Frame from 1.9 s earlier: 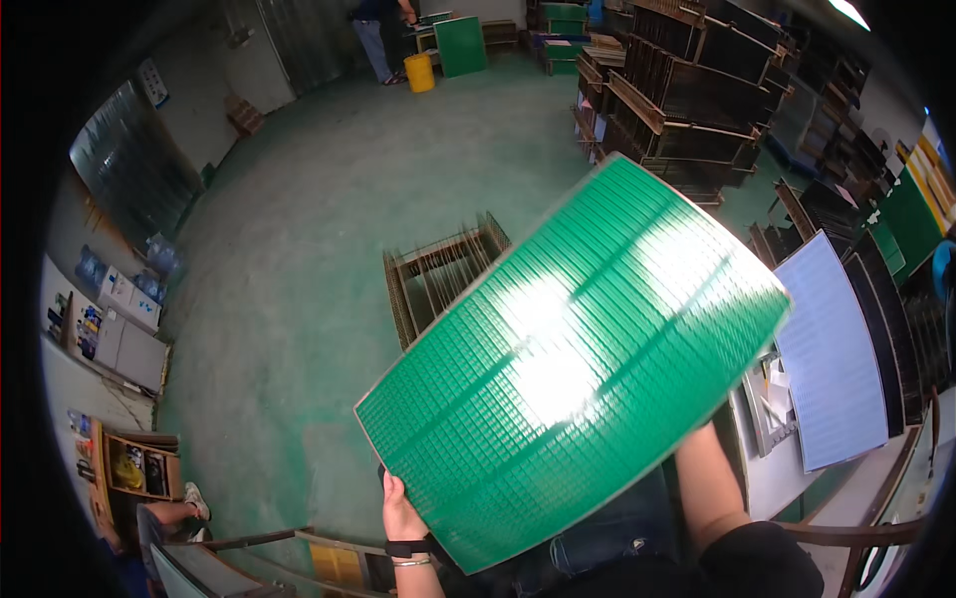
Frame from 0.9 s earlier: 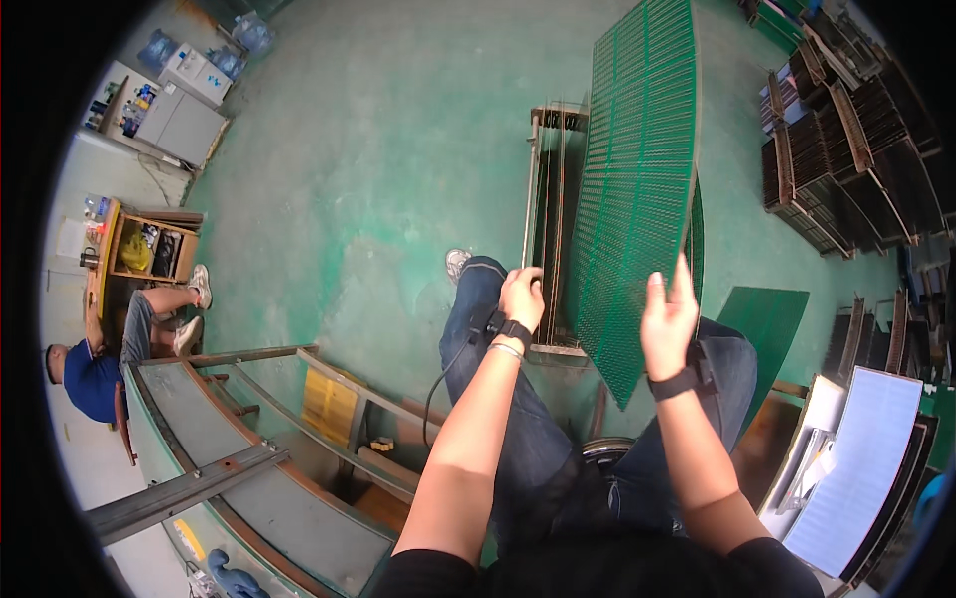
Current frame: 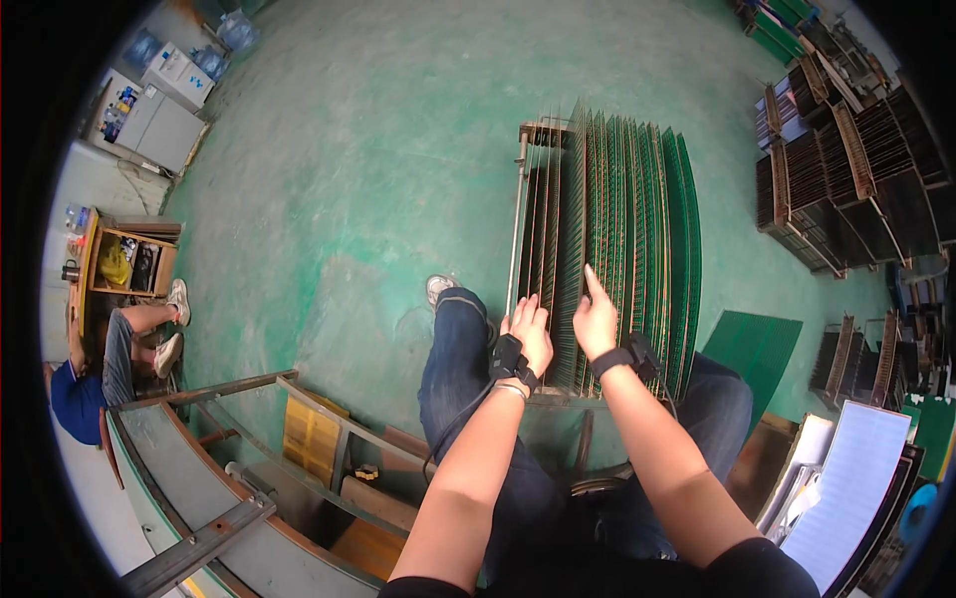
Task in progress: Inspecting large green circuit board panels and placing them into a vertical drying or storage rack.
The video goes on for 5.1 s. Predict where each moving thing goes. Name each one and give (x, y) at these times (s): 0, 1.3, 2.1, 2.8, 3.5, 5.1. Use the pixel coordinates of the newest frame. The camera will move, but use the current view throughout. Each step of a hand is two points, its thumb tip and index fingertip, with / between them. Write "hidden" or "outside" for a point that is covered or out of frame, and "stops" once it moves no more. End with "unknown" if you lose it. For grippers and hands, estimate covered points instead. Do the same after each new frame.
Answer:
large green circuit board panel: hidden (704, 352) (706, 427) (726, 474) (723, 429) (717, 350)
left hand: (539, 328)/(543, 310) (437, 431)/(486, 412) (378, 426)/(381, 406) (448, 465)/(429, 401) (442, 443)/(436, 397) (508, 441)/(493, 380)
right hand: (584, 296)/(590, 262) (788, 388)/(780, 365) (852, 457)/(856, 431) (863, 461)/(873, 434) (838, 435)/(842, 412) (830, 414)/(820, 390)

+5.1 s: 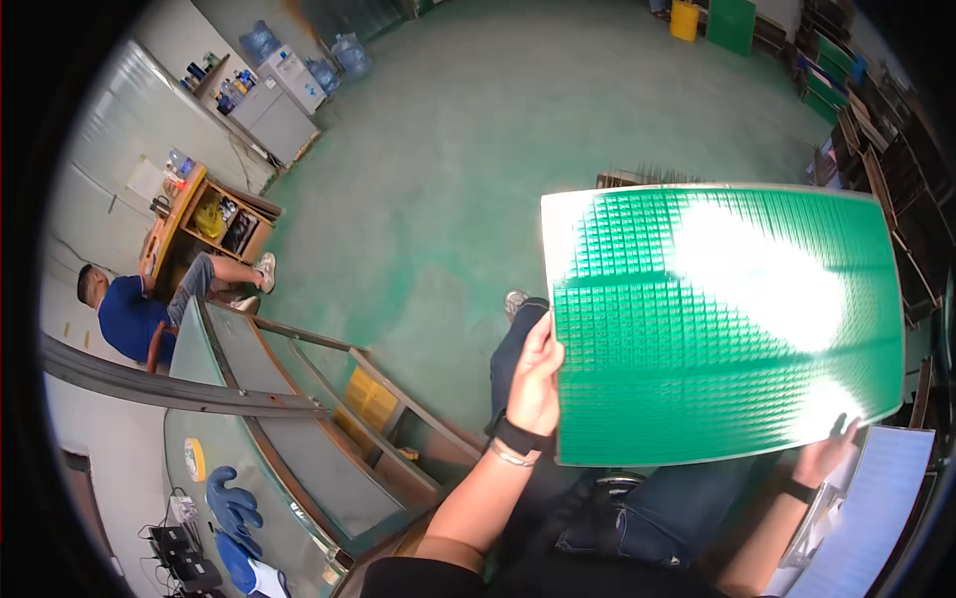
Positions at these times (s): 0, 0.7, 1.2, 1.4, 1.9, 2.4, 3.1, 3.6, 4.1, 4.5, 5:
large green circuit board panel: (732, 321) (664, 252) (644, 263) (635, 265) hidden hidden hidden hidden hidden hidden hidden
large green circuit board panel: hidden hidden hidden hidden (611, 247) (663, 338) (720, 389) (744, 381) (774, 340) (748, 383) (759, 397)
left hand: (563, 344)/(560, 308) (574, 326)/(584, 320) (606, 326)/(600, 308) (605, 336)/(597, 322) (594, 310)/(595, 304) (541, 378)/(558, 362) (574, 383)/(587, 381) (566, 359)/(595, 361) (592, 383)/(605, 359) (520, 341)/(536, 331) (493, 325)/(504, 318)
right hand: (852, 420)/(843, 399) (673, 327)/(694, 301) (656, 308)/(669, 279) (633, 306)/(646, 278) (653, 371)/(652, 348) (765, 351)/(745, 340) (815, 392)/(805, 372) (826, 415)/(819, 389) (856, 461)/(854, 429) (872, 486)/(885, 466) (851, 498)/(869, 482)

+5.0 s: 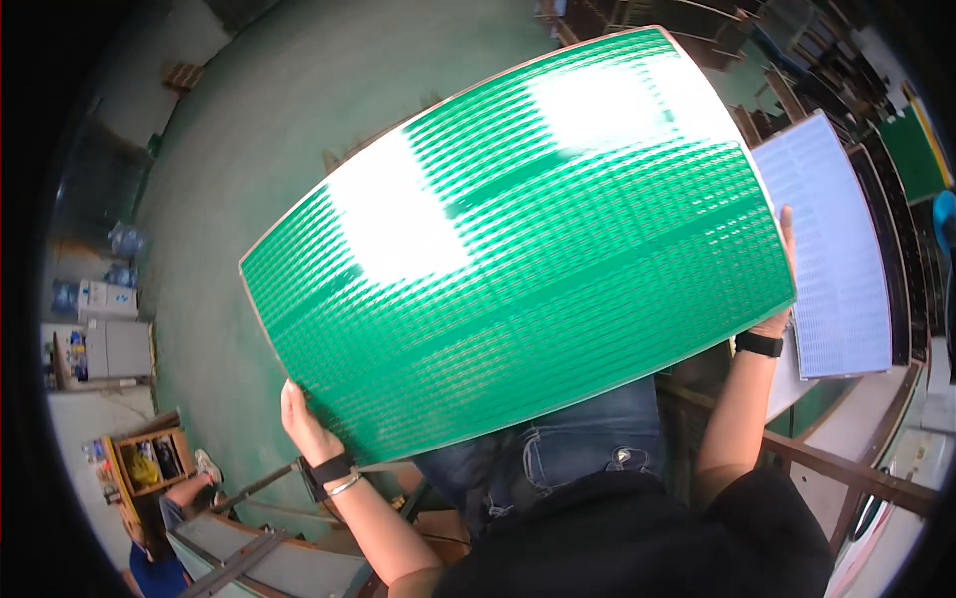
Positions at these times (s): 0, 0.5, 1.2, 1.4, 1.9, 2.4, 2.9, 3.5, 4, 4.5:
large green circuit board panel: (523, 247) (542, 250) (519, 285) (516, 281) (552, 362) (509, 285) (495, 244) (496, 228) stops
left hand: (291, 384)/(298, 370) (286, 390)/(293, 379) (282, 400)/(293, 390) (284, 401)/(292, 392) (266, 402)/(259, 367) (290, 378)/(307, 344) (289, 355)/(291, 315) (292, 346)/(293, 302) (295, 350)/(294, 306) (330, 385)/(304, 342)
right hand: (768, 242)/(777, 210) (781, 255)/(766, 218) (751, 270)/(741, 265) (751, 272)/(741, 266) (791, 208)/(778, 181) (781, 190)/(747, 160) (779, 237)/(760, 218) (763, 233)/(748, 218) (764, 235)/(747, 220) (757, 243)/(738, 225)

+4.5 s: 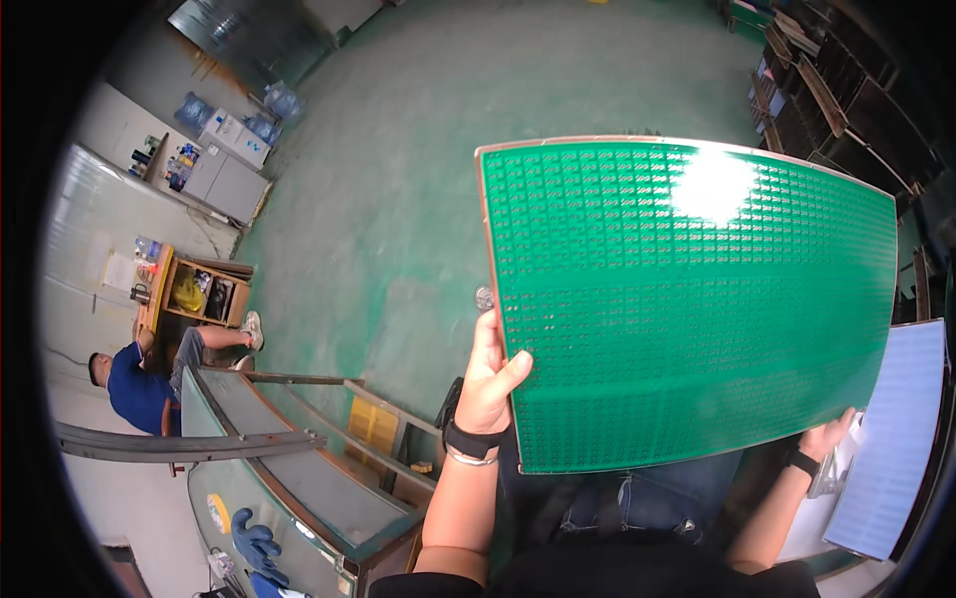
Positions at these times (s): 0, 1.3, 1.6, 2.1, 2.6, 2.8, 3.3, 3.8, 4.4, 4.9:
large green circuit board panel: (695, 299) (683, 274) (675, 282) (684, 245) (626, 184) (591, 208) (573, 228) (556, 244) hidden hidden
large green circuit board panel: hidden hidden hidden hidden hidden hidden hidden (542, 246) (606, 274) (675, 239)
left hand: (529, 356)/(510, 302) (409, 342)/(407, 321) (415, 345)/(413, 325) (454, 338)/(452, 322) (547, 317)/(555, 317) (532, 296)/(535, 295) (562, 313)/(551, 313) (545, 298)/(542, 298) (467, 327)/(495, 326) (515, 343)/(527, 320)
right hand: (849, 407)/(843, 384) (814, 400)/(823, 356) (808, 393)/(813, 351) (775, 349)/(776, 305) (667, 258)/(672, 232) (613, 265)/(627, 234) (587, 261)/(594, 226) (593, 312)/(588, 288) (756, 268)/(726, 260) (801, 337)/(795, 313)

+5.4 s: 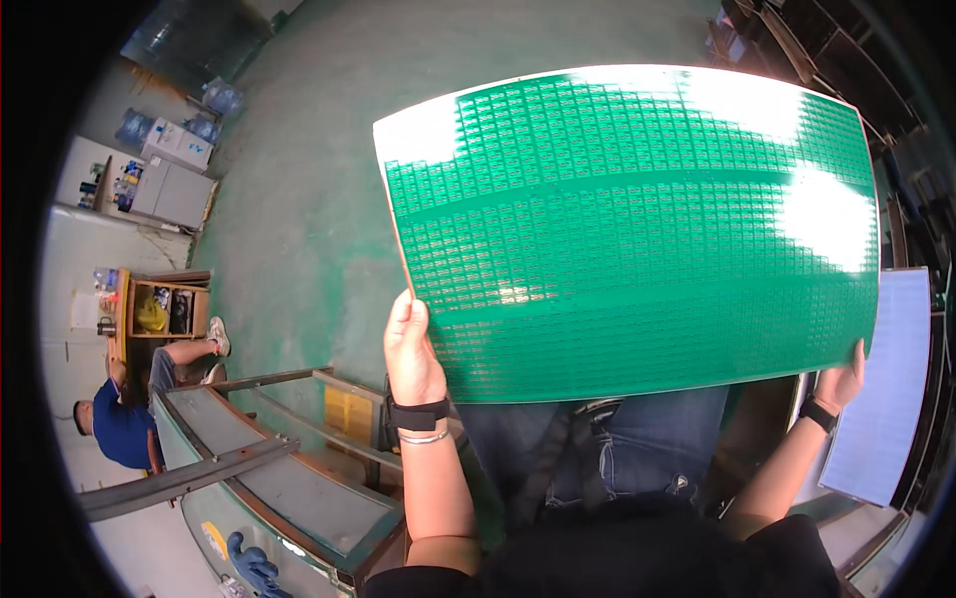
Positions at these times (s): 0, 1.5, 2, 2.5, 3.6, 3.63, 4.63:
large green circuit board panel: (635, 232) (656, 236) (631, 262) (652, 281) (638, 219) (639, 219) (623, 209)
left hand: (421, 300)/(428, 281) (358, 320)/(364, 305) (350, 326)/(353, 310) (388, 302)/(381, 268) (447, 276)/(443, 229) (448, 278)/(443, 230) (391, 304)/(374, 271)
right hand: (860, 344)/(859, 320) (854, 336)/(838, 305) (845, 316)/(845, 296) (869, 299)/(854, 266) (832, 321)/(823, 302) (832, 321)/(823, 301) (815, 316)/(808, 290)

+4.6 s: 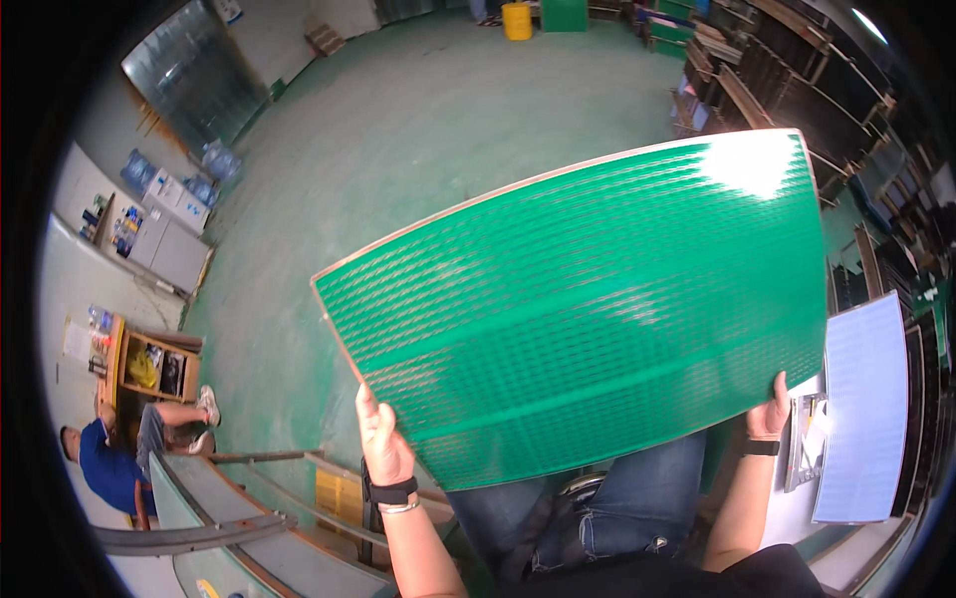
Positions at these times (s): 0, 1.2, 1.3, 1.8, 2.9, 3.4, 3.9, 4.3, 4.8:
large green circuit board panel: (590, 314) (605, 311) (606, 312) (615, 255) (499, 281) (495, 284) (495, 292) hidden hidden
large green circuit board panel: hidden hidden hidden hidden hidden hidden (496, 306) (463, 275) (566, 323)
left hand: (387, 404)/(371, 372) (368, 419)/(361, 398) (369, 420)/(361, 398) (439, 401)/(432, 383) (503, 350)/(488, 357) (506, 356)/(495, 360) (504, 357)/(498, 360) (465, 332)/(459, 344) (416, 370)/(445, 357)
right hand: (785, 376)/(777, 353) (737, 409)/(734, 361) (738, 408)/(735, 361) (636, 411)/(649, 356) (527, 312)/(532, 274) (520, 307)/(521, 269) (513, 348)/(508, 320) (585, 377)/(581, 356) (702, 309)/(683, 300)

